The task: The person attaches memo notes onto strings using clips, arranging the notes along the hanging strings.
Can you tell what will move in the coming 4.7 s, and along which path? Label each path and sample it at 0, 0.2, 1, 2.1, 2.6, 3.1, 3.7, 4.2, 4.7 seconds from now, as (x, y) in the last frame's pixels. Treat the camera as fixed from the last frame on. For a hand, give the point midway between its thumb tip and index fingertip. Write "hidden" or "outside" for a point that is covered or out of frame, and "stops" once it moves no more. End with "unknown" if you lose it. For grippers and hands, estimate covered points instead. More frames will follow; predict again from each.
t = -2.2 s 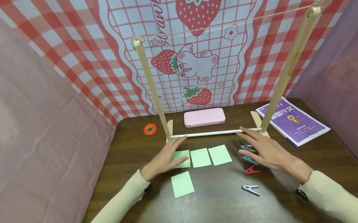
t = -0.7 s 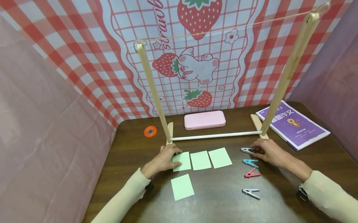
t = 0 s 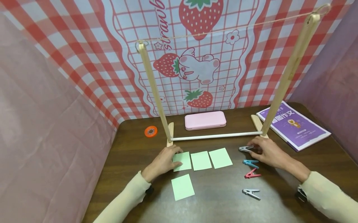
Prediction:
green memo note: (182, 161) (182, 162) (180, 152) (181, 107) (179, 90) (177, 72) (173, 60) (168, 55) (170, 56)
gray clip: (246, 149) (245, 148) (237, 139) (209, 98) (198, 72) (186, 46) (174, 31) (167, 35) (166, 40)
left hand: (182, 158) (182, 156) (176, 149) (172, 114) (169, 97) (166, 81) (160, 70) (157, 66) (157, 65)
right hand: (248, 149) (245, 148) (236, 139) (208, 100) (199, 73) (185, 41) (171, 17) (163, 23) (161, 30)

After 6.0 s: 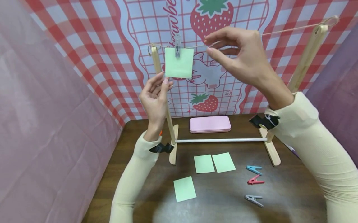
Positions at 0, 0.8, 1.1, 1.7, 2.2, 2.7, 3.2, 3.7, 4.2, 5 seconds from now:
blue clip: (254, 169) (254, 169) (254, 169) (254, 169) (254, 169) (254, 167) (254, 166) (254, 165) (256, 164) (256, 152)
left hand: (165, 77) (172, 100) (176, 114) (186, 143) (189, 167) (186, 180) (184, 184) (182, 186) (181, 187) (180, 184)
right hand: (207, 46) (230, 94) (237, 111) (246, 140) (252, 157) (253, 166) (255, 168) (257, 168) (260, 168) (260, 155)

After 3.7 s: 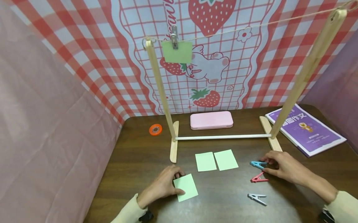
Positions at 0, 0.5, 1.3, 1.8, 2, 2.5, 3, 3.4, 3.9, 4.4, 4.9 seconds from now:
green memo note: (186, 188) (185, 188) (185, 186) (189, 174) (190, 168) (193, 155) (200, 142) (202, 131) (204, 116) (204, 100) (200, 80)
blue clip: (258, 164) (260, 164) (261, 151) (257, 147) (256, 147) (247, 143) (237, 132) (231, 118) (221, 102) (219, 85) (220, 65)
left hand: (183, 185) (182, 186) (181, 183) (182, 170) (182, 166) (184, 156) (190, 144) (192, 134) (195, 121) (195, 107) (193, 90)
right hand: (260, 166) (264, 166) (264, 153) (259, 147) (257, 145) (247, 143) (234, 132) (229, 118) (223, 101) (221, 82) (220, 59)

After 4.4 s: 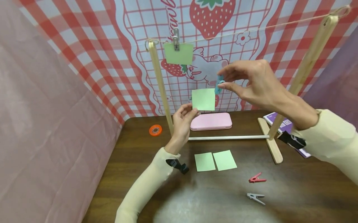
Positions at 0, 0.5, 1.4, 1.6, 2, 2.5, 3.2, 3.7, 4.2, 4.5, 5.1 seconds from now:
green memo note: (204, 100) (201, 81) (202, 66) (204, 65) (203, 61) (206, 60) (207, 60) (205, 60) stops
blue clip: (219, 85) (219, 66) (212, 28) (209, 32) (204, 38) (204, 43) (204, 45) (203, 41) stops
left hand: (195, 107) (193, 91) (193, 78) (195, 78) (194, 76) (196, 72) (196, 73) (194, 74) (192, 79) (194, 85) (199, 111)
right hand: (220, 82) (220, 60) (211, 10) (207, 17) (201, 25) (200, 31) (200, 35) (207, 28) (225, 39) (230, 64) (240, 103)

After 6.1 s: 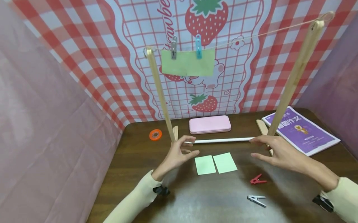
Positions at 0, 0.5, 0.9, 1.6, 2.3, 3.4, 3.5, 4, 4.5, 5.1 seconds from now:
green memo note: (205, 165) (205, 165) (205, 165) (205, 164) (205, 165) (202, 163) (201, 163) (199, 158) (199, 152) (203, 142)
red clip: (257, 180) (257, 180) (255, 180) (256, 180) (255, 181) (254, 172) (254, 170) (253, 162) (251, 150) (245, 141)
left hand: (197, 145) (199, 157) (201, 160) (202, 162) (202, 164) (196, 157) (195, 156) (192, 153) (192, 149) (195, 141)
right hand: (250, 149) (252, 162) (254, 173) (256, 179) (259, 180) (257, 171) (257, 169) (255, 161) (254, 151) (246, 142)

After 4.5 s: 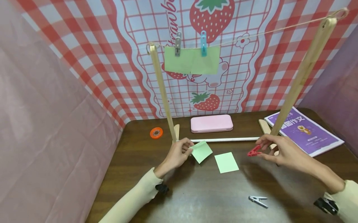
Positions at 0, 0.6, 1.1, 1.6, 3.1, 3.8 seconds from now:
green memo note: (201, 152) (206, 141) (209, 129) (214, 119) (224, 86) (227, 73)
red clip: (255, 151) (249, 141) (245, 125) (240, 107) (237, 43) (236, 32)
left hand: (194, 148) (197, 140) (199, 129) (203, 120) (213, 95) (215, 84)
right hand: (257, 151) (249, 142) (243, 129) (241, 109) (238, 35) (237, 18)

